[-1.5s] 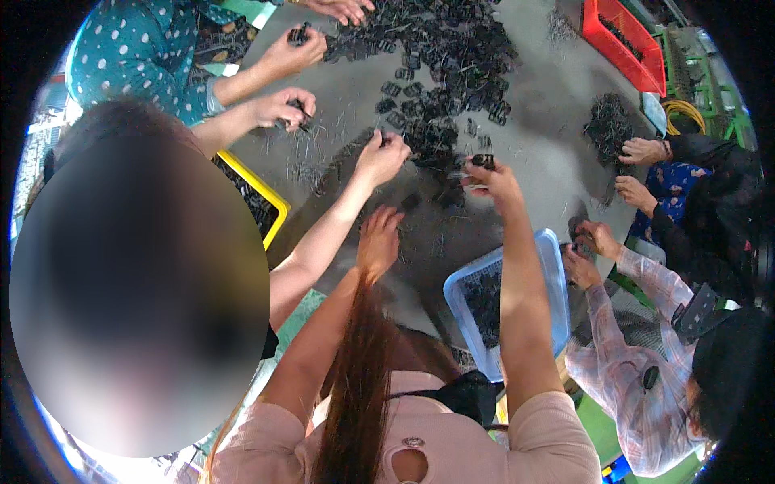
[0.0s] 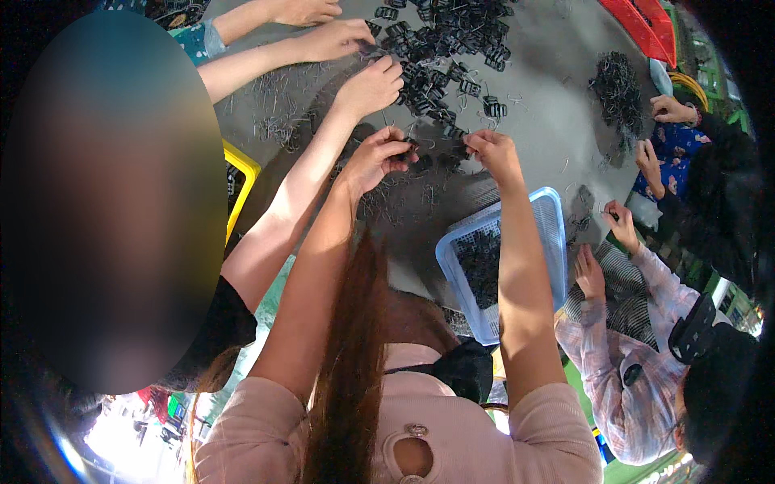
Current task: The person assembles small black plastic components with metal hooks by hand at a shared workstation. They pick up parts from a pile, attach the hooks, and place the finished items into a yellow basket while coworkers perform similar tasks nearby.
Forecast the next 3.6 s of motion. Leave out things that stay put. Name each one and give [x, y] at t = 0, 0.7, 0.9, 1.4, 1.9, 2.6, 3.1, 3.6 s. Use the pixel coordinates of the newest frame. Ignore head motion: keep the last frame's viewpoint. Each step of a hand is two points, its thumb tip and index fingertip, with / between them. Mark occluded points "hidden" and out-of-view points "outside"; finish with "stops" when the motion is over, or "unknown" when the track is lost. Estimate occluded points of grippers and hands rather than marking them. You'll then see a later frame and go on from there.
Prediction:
bunch of black plastic clips: [406, 150] [403, 156] [415, 163] [404, 164] [364, 229] [427, 161] [214, 208] hidden
black plastic clip with hook: [457, 134] [455, 148] [440, 148] [423, 147] hidden hidden hidden hidden
black plastic clip with hook: hidden hidden [455, 163] [455, 163] [455, 163] [482, 165] [278, 184] hidden
left hand: [404, 146]/[409, 135] [406, 136]/[415, 137] [425, 136]/[431, 142] [413, 142]/[416, 151] [365, 211]/[375, 213] [424, 163]/[417, 151] [211, 189]/[215, 180] [300, 305]/[302, 282]
right hand: [466, 138]/[467, 142] [469, 152]/[470, 150] [454, 151]/[454, 152] [432, 163]/[423, 157] [475, 134]/[480, 124] [493, 148]/[483, 143] [294, 139]/[281, 131] [293, 177]/[283, 166]

